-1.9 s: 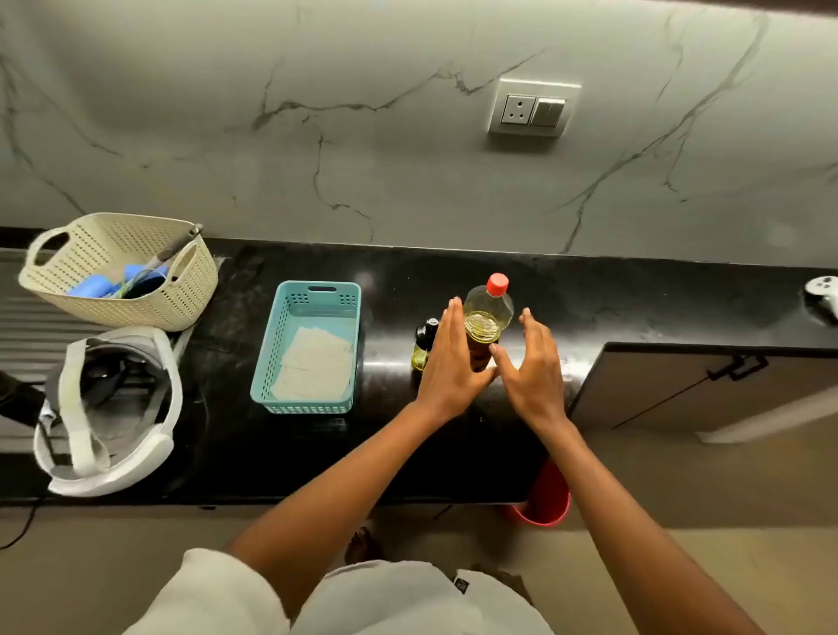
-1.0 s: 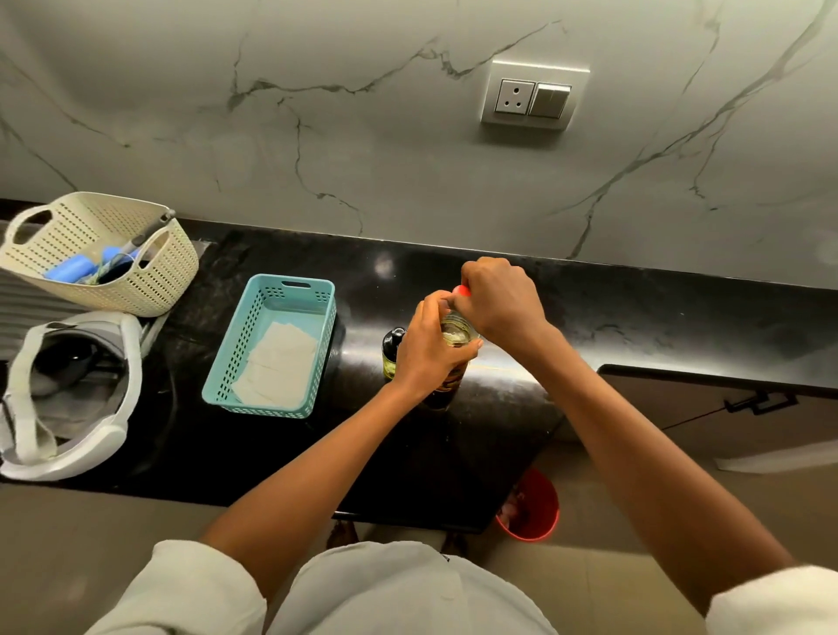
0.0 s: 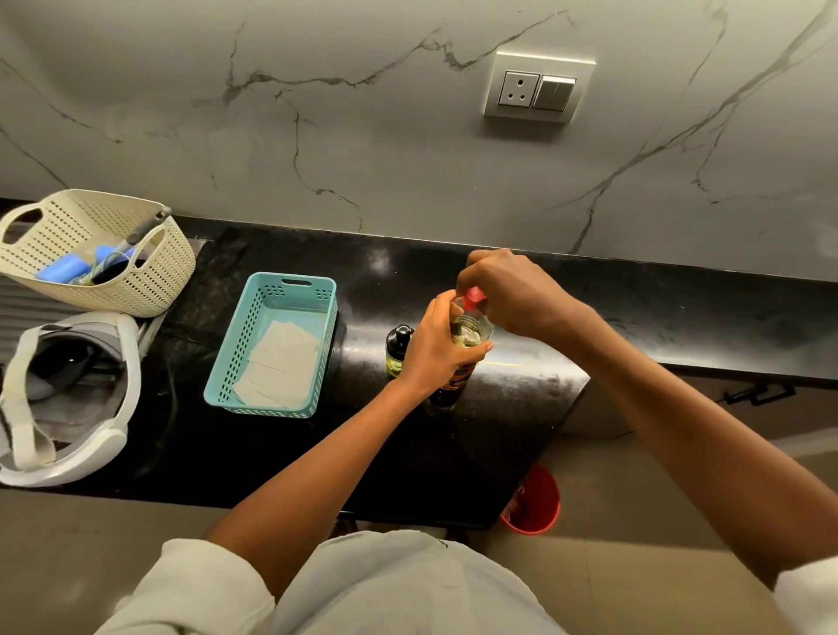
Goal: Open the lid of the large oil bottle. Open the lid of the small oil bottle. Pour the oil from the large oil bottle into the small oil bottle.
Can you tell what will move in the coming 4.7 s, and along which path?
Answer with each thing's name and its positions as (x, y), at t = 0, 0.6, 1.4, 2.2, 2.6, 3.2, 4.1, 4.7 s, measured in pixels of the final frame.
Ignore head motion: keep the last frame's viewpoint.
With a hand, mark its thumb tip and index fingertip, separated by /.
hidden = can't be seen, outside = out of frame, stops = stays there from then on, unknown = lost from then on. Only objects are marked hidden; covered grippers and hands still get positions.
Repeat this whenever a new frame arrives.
red bottle cap: (475, 295) (479, 287) (459, 430) stops
black spout lid: (399, 338) (399, 338) (399, 338) (394, 338) (391, 341) (425, 434) (411, 440) (411, 440)
left hand: (494, 342)/(464, 299) (494, 344)/(466, 297) (492, 348)/(465, 299) (412, 379)/(388, 331) (414, 363)/(403, 338) (418, 369)/(400, 338) (420, 369)/(403, 340) (428, 373)/(405, 342)
right hand: (465, 302)/(458, 285) (472, 291)/(471, 279) (454, 433)/(466, 432) (398, 337)/(405, 319) (399, 335)/(403, 328) (425, 449)/(439, 450) (425, 350)/(475, 319) (442, 340)/(471, 332)

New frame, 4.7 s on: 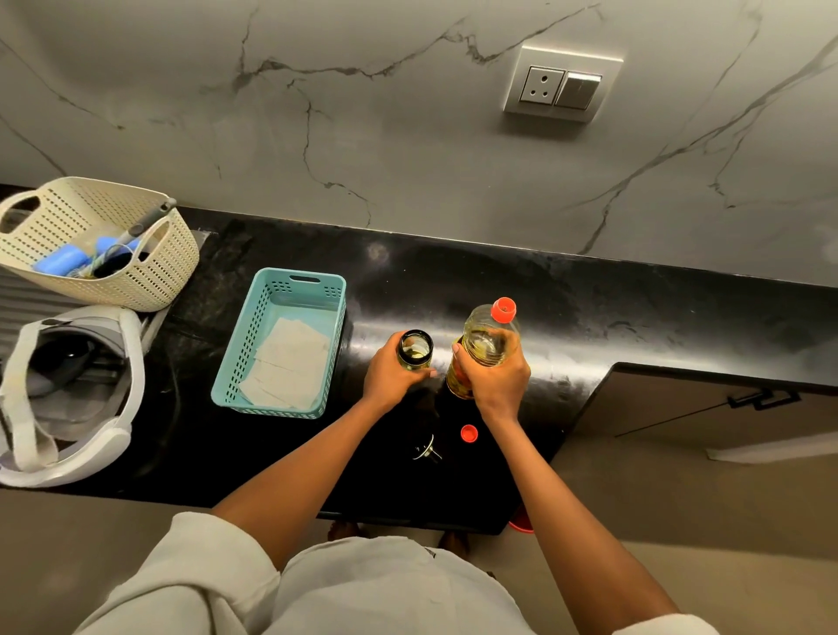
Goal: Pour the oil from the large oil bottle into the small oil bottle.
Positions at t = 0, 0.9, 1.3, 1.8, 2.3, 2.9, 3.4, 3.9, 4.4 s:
large plastic oil bottle: (479, 351) (517, 350) (525, 361) (529, 362) (538, 358) (547, 356) (548, 357) (544, 356) (509, 361)
small glass oil bottle: (414, 355) (426, 346) stops
left hand: (441, 375)/(417, 342) (453, 364)/(434, 330) (451, 360)/(430, 326) stops
right hand: (457, 343)/(486, 335) (493, 359)/(518, 329) (494, 371)/(513, 330) (493, 372)/(505, 330) (500, 364)/(508, 319) (507, 361)/(516, 320) (507, 358)/(515, 319) (504, 359)/(513, 322) (483, 379)/(501, 339)

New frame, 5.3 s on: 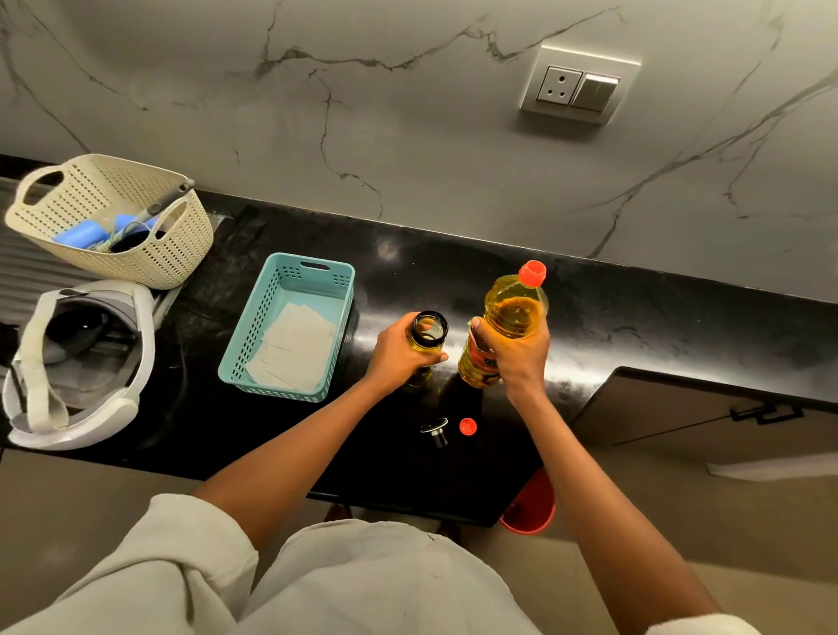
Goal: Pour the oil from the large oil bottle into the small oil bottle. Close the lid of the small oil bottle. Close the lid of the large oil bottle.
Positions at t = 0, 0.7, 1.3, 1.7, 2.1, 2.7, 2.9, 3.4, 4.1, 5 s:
red bottle cap: (467, 427) (467, 427) (467, 427) (467, 427) (467, 427) (467, 427) (467, 427) (467, 427) (479, 431) (527, 272)
black spout lid: (436, 429) (436, 429) (436, 429) (436, 429) (436, 426) (420, 322) (417, 329) stops
left hand: (447, 360)/(430, 325) (441, 364)/(424, 332) (440, 370)/(413, 322) (413, 406)/(384, 357) (422, 397)/(394, 350) (438, 361)/(417, 329) (433, 358)/(415, 331) (429, 366)/(408, 331) (447, 445)/(441, 382) (550, 328)/(522, 287)
right hand: (476, 320)/(509, 302) (475, 314)/(506, 301) (466, 328)/(507, 305) (455, 435)/(461, 437) (434, 444)/(447, 438) (430, 325)/(427, 307) (426, 326)/(422, 312) (430, 339)/(428, 308) (473, 430)/(476, 416) (531, 265)/(531, 257)

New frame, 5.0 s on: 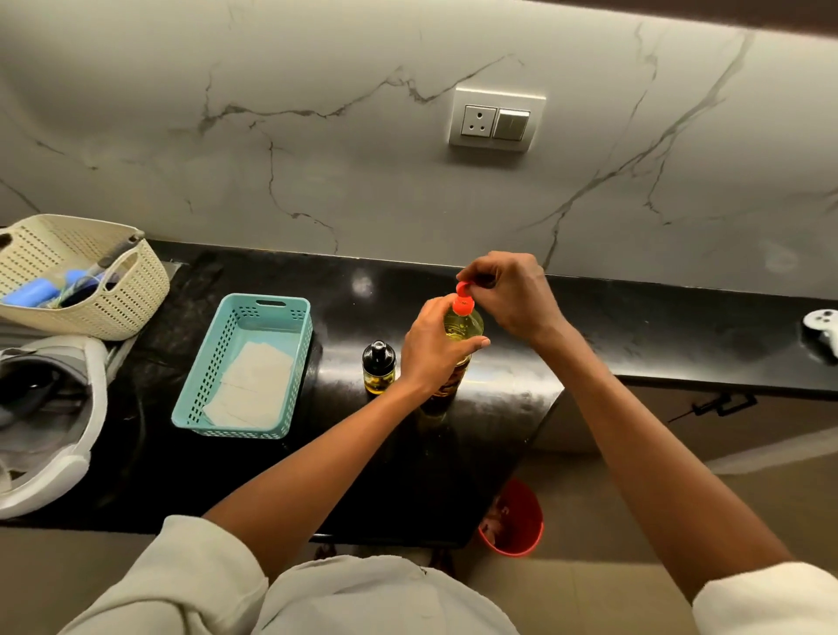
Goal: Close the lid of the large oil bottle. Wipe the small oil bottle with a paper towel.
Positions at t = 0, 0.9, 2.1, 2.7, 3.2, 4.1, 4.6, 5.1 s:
left hand: (492, 340)/(464, 305) (488, 339)/(461, 294) (490, 340)/(463, 299) (490, 341)/(461, 297) (487, 343)/(456, 300) (204, 401)/(209, 365) (186, 389)/(186, 361) (192, 388)/(186, 363)
right hand: (466, 283)/(466, 276) (473, 308)/(468, 284) (463, 305)/(461, 295) (457, 299)/(469, 295) (457, 299)/(470, 297) (242, 379)/(244, 371) (234, 369)/(238, 369) (231, 358)/(233, 359)

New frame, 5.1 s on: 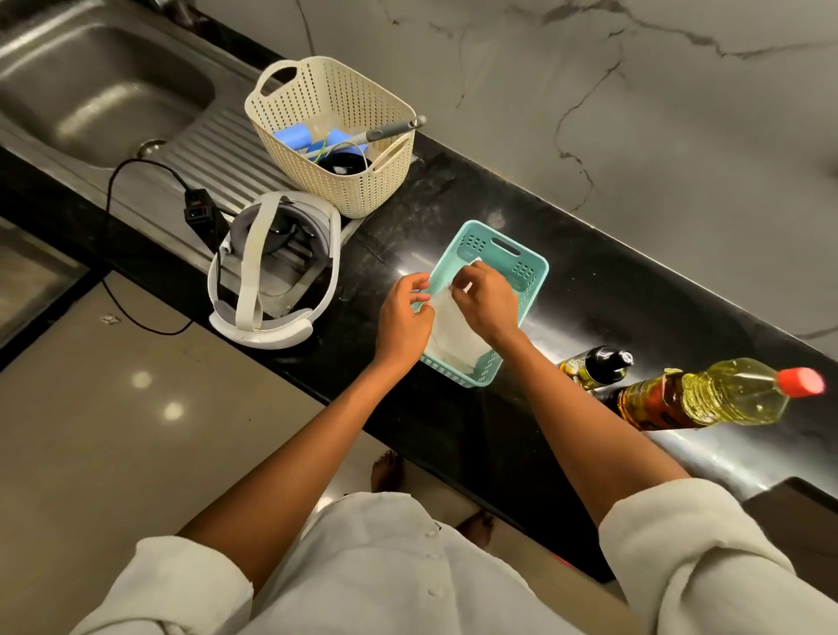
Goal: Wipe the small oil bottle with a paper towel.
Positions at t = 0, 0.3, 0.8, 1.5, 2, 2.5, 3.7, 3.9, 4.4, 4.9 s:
small glass oil bottle: (584, 371) (584, 371) (584, 371) (584, 371) (584, 371) (584, 371) (577, 367) (571, 366) (573, 366) (563, 361)
black spout lid: (609, 363) (609, 363) (609, 363) (609, 363) (609, 363) (609, 363) (606, 359) (601, 357) (601, 359) (589, 354)
white paper towel: (453, 321) (460, 317) (463, 323) (568, 396) (612, 423) (669, 409) (623, 352) (625, 358) (624, 357) (616, 352)
left hand: (423, 309)/(425, 281) (440, 308)/(440, 280) (464, 299)/(461, 285) (557, 385)/(568, 380) (606, 416)/(598, 384) (597, 378)/(605, 337) (587, 377)/(613, 342) (583, 373)/(604, 339) (581, 377)/(606, 345) (578, 378)/(599, 337)
right hand: (455, 289)/(456, 292) (461, 291)/(466, 290) (461, 288)/(465, 292) (586, 401)/(590, 388) (657, 440)/(650, 416) (667, 418)/(672, 425) (603, 393)/(630, 351) (597, 404)/(631, 362) (597, 405)/(628, 361) (596, 399)/(622, 356)

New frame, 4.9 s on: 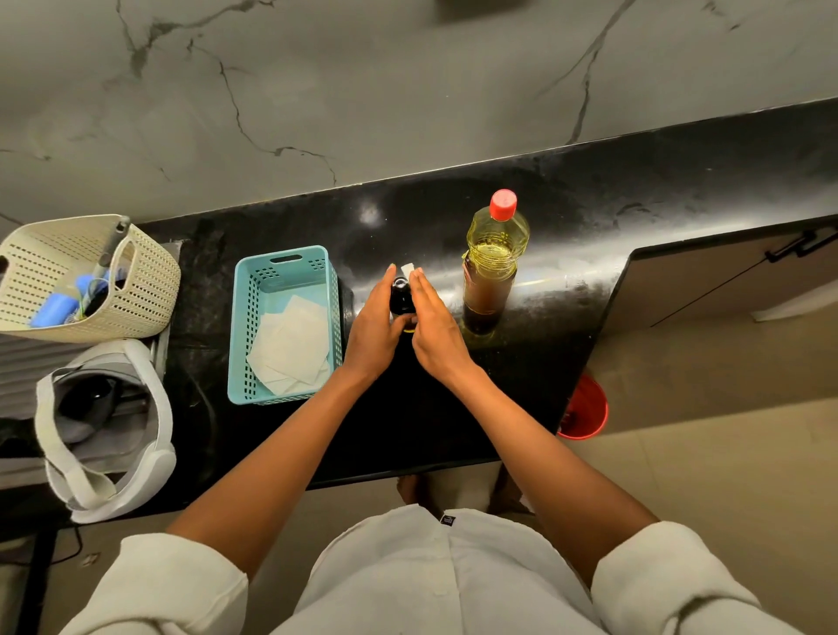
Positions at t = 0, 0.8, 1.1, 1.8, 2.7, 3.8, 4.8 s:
white paper towel: (410, 276) (417, 293) (426, 295) (415, 297) (409, 323) (414, 314) (425, 336)
left hand: (407, 316)/(396, 274) (407, 313)/(394, 278) (410, 323)/(403, 281) (416, 326)/(389, 287) (405, 307)/(390, 304) (406, 277)/(382, 287) (416, 269)/(386, 288)
right hand: (425, 322)/(418, 275) (416, 346)/(423, 297) (425, 342)/(430, 296) (413, 338)/(415, 300) (397, 354)/(419, 312) (415, 322)/(409, 310) (410, 326)/(414, 321)

